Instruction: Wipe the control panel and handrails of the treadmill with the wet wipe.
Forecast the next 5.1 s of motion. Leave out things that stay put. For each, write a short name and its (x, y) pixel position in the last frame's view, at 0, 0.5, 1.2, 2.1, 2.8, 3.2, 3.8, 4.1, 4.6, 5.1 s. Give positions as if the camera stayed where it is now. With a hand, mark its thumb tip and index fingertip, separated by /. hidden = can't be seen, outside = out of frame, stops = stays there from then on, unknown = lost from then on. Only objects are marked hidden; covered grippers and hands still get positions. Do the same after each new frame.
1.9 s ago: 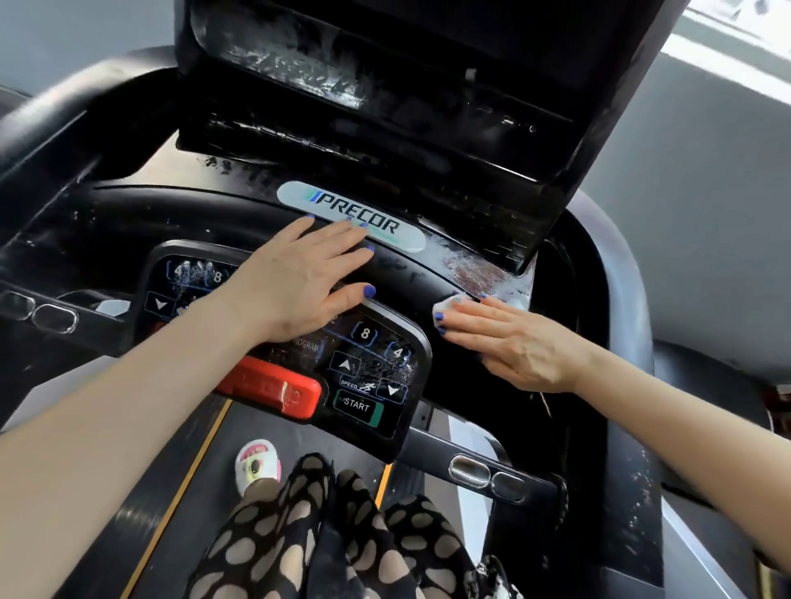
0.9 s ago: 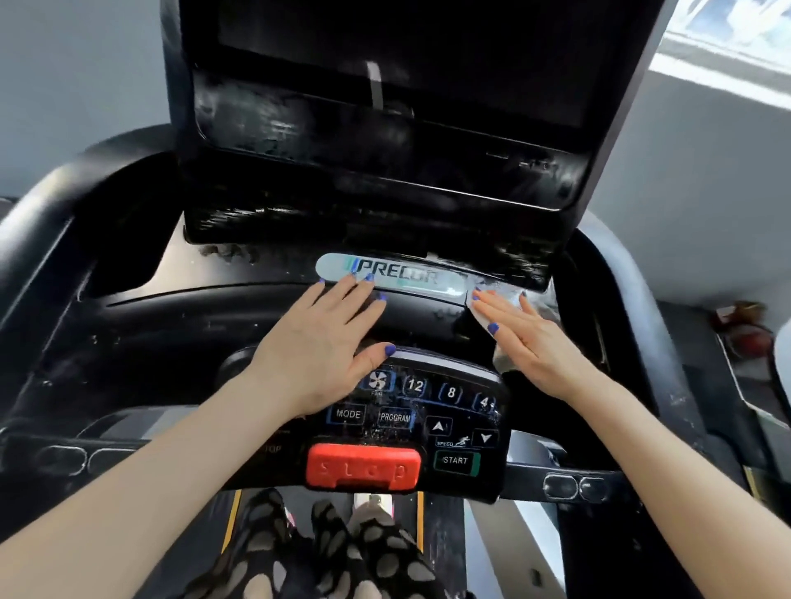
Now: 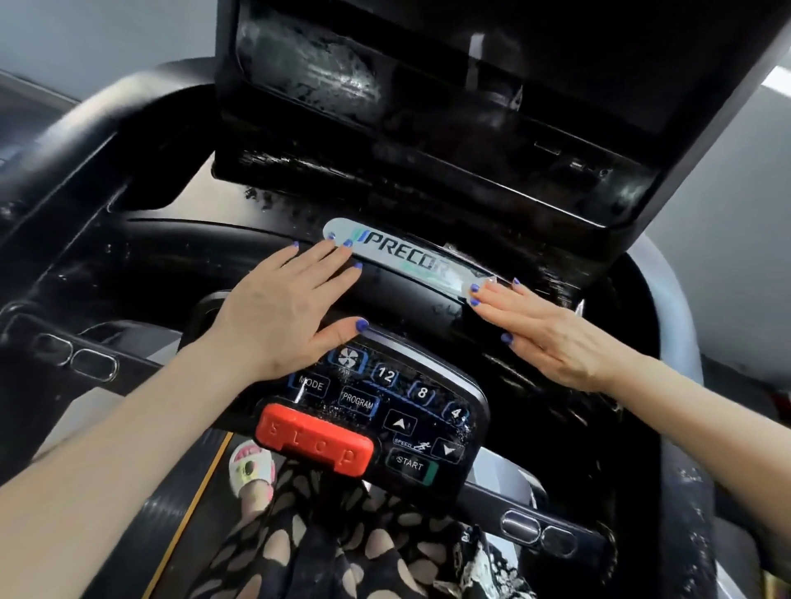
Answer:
white wet wipe: (475, 289) (468, 297) (421, 318) (402, 247) (415, 290) (409, 295) (396, 252) (378, 244) (323, 242) (308, 271)
left hand: (363, 312)/(345, 269) (357, 309)/(342, 266) (355, 309)/(342, 268) (356, 309)/(340, 270) (316, 289)/(298, 250) (316, 290)/(297, 251) (293, 290)/(301, 240) (206, 263)/(226, 219) (204, 285)/(222, 230) (213, 287)/(220, 228)
right hand: (506, 330)/(473, 296) (501, 315)/(463, 285) (465, 336)/(419, 322) (413, 243)/(386, 218) (458, 308)/(412, 288) (444, 300)/(396, 284) (416, 258)/(382, 230) (388, 278)/(381, 242) (341, 270)/(331, 253) (338, 288)/(317, 285)

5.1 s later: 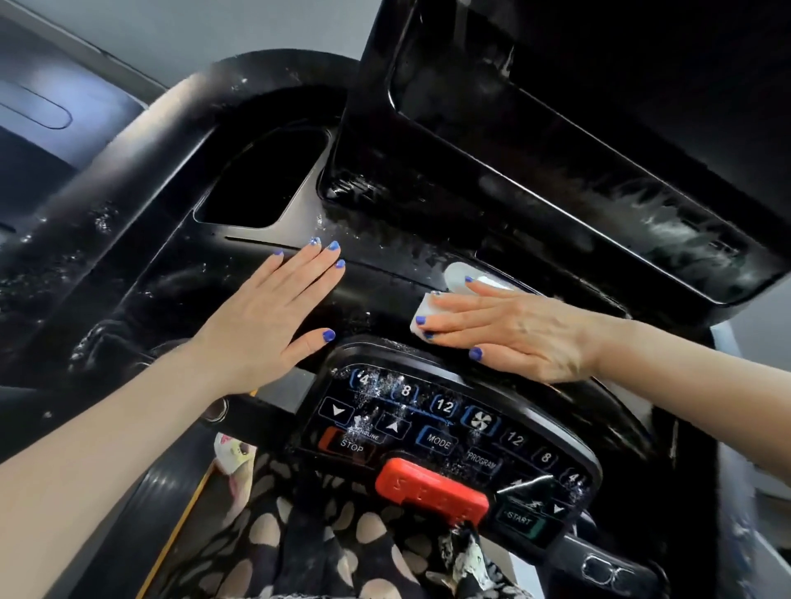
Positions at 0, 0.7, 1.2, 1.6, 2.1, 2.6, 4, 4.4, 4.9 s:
white wet wipe: (426, 317) (415, 270) (419, 256) (349, 238) (332, 228) (373, 280) (255, 331) (245, 303) (226, 293)
left hand: (329, 327)/(335, 261) (313, 316)/(314, 255) (290, 306)/(287, 249) (288, 309)/(286, 249) (276, 315)/(268, 251) (263, 333)/(253, 270) (201, 355)/(198, 309) (139, 350)/(139, 295) (85, 342)/(67, 279)
right hand: (466, 344)/(429, 329) (434, 294)/(413, 256) (449, 287)/(417, 256) (373, 279)/(349, 245) (355, 251)/(330, 229) (413, 314)/(374, 290) (262, 348)/(278, 342) (259, 317)/(276, 322) (263, 312)/(252, 309)

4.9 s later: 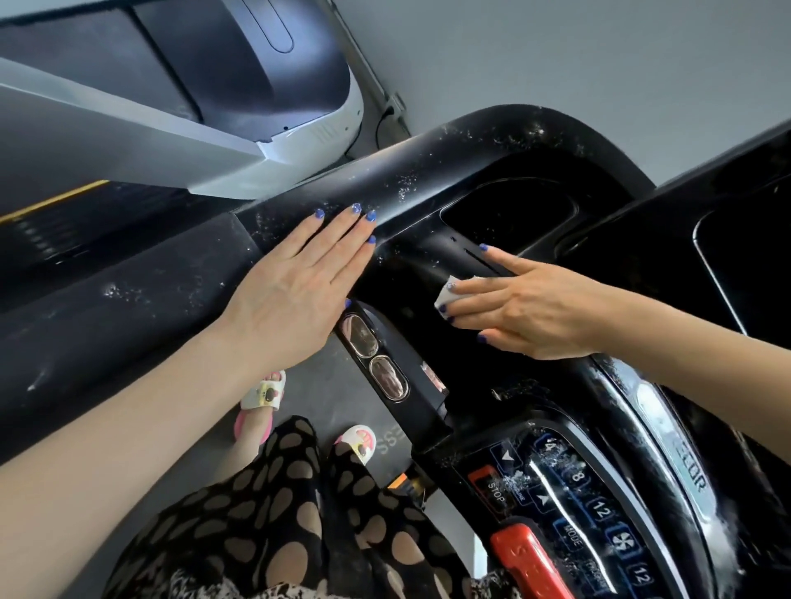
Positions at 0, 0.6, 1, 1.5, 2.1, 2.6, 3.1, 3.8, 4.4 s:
white wet wipe: (447, 296) (391, 266) (416, 249) (445, 248) (557, 291) (567, 257) (562, 225) (585, 203) (554, 181)
left hand: (348, 282)/(363, 226) (331, 276)/(358, 219) (336, 278)/(365, 221) (402, 310)/(398, 263) (435, 304)/(434, 247) (434, 302)/(434, 249) (414, 223)/(447, 171) (419, 222)/(454, 161) (414, 227)/(455, 163)
right hand: (479, 334)/(452, 319) (424, 308)/(398, 289) (429, 287)/(401, 246) (459, 272)/(430, 238) (579, 311)/(557, 283) (530, 291)/(541, 259) (509, 250)/(544, 226) (541, 236)/(566, 237) (523, 224)/(549, 179)

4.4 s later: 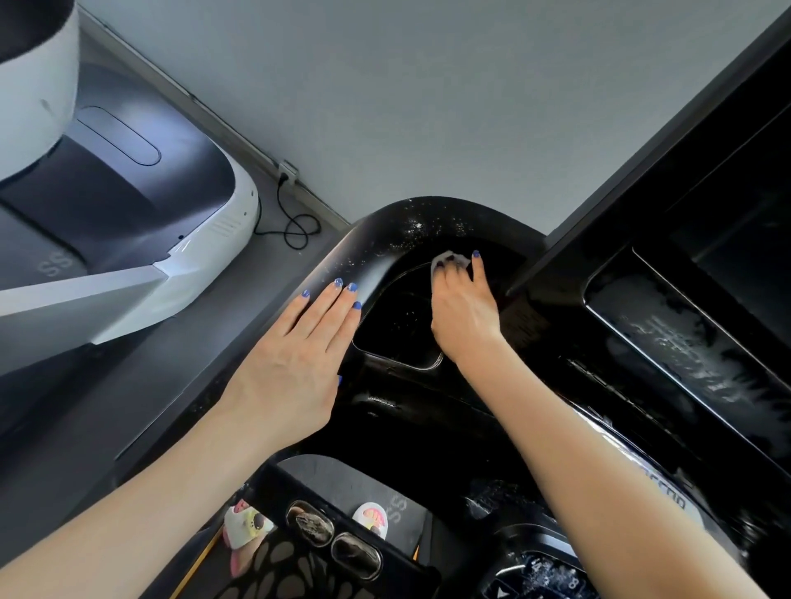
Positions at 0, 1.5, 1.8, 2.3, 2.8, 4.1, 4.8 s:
white wet wipe: (449, 262) (469, 210) (449, 190) (433, 215) (461, 205) hidden hidden
left hand: (330, 370)/(345, 298) (365, 319)/(372, 269) (359, 324)/(372, 268) (343, 334)/(340, 277) (341, 332)/(341, 278) (315, 367)/(307, 299) (306, 379)/(294, 309)
right hand: (436, 310)/(443, 260) (440, 231)/(474, 208) (427, 200)/(451, 185) (419, 236)/(434, 209) (419, 211)/(416, 189) (355, 195)/(361, 212) (341, 220)/(338, 228)

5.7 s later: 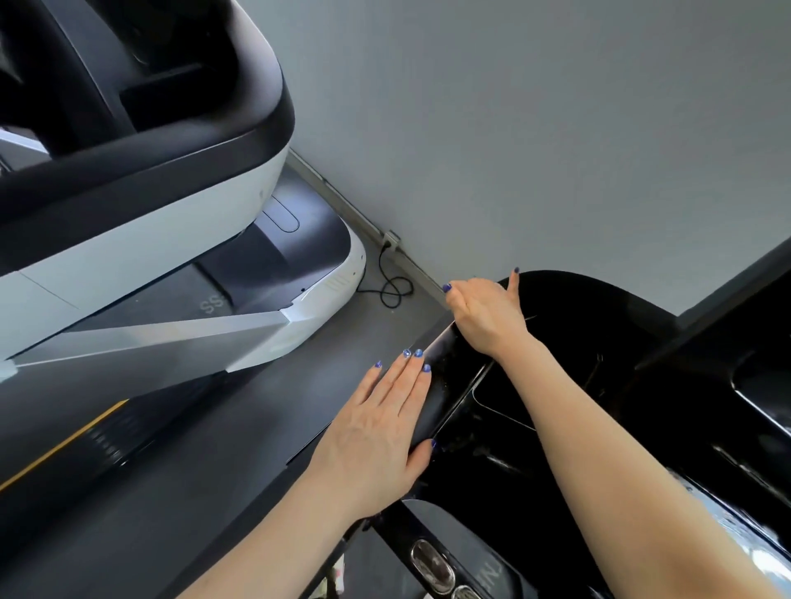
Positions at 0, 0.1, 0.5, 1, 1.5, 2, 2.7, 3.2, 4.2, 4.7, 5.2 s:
white wet wipe: hidden hidden (473, 392) (456, 370) (439, 348) hidden hidden hidden (395, 406) (431, 401) (441, 402)
left hand: (426, 436)/(418, 371) (425, 437)/(418, 372) (425, 438)/(417, 371) (426, 441)/(417, 374) (398, 456)/(375, 392) (401, 456)/(377, 390) (370, 503)/(335, 428) (372, 502)/(333, 426) (339, 554)/(324, 453) stops
right hand: (455, 284)/(453, 307) (456, 300)/(449, 302) (461, 336)/(445, 322) (447, 297)/(449, 318) (434, 389)/(438, 330) (433, 322)/(430, 317) (403, 365)/(404, 341) (383, 354)/(393, 371) (412, 434)/(397, 382) (454, 404)/(417, 374) (464, 408)/(441, 377)

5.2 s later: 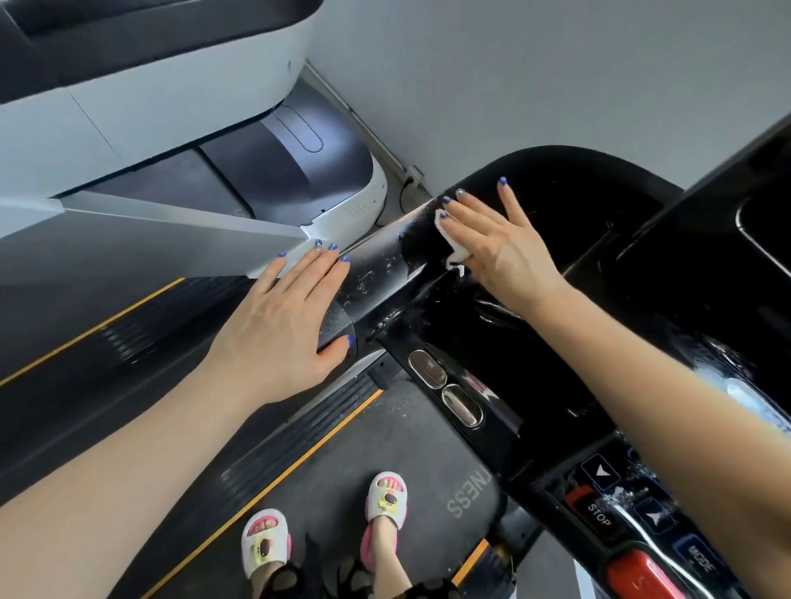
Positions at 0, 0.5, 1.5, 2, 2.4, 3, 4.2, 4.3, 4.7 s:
white wet wipe: (450, 242) (450, 258) (375, 332) (383, 278) (373, 215) (352, 238) (322, 262) (323, 246) (327, 287)
left hand: (344, 331)/(338, 262) (345, 335)/(339, 263) (341, 335)/(341, 257) (310, 368)/(303, 292) (309, 366)/(304, 288) (309, 367)/(304, 287) (282, 391)/(281, 305) (279, 393)/(281, 307) (278, 385)/(280, 303)
right hand: (471, 252)/(452, 213) (466, 269)/(444, 268) (394, 368)/(377, 362) (397, 327)/(384, 298) (374, 238)/(376, 214) (353, 273)/(357, 231) (338, 294)/(328, 251) (333, 262)/(326, 233) (357, 315)/(329, 279)

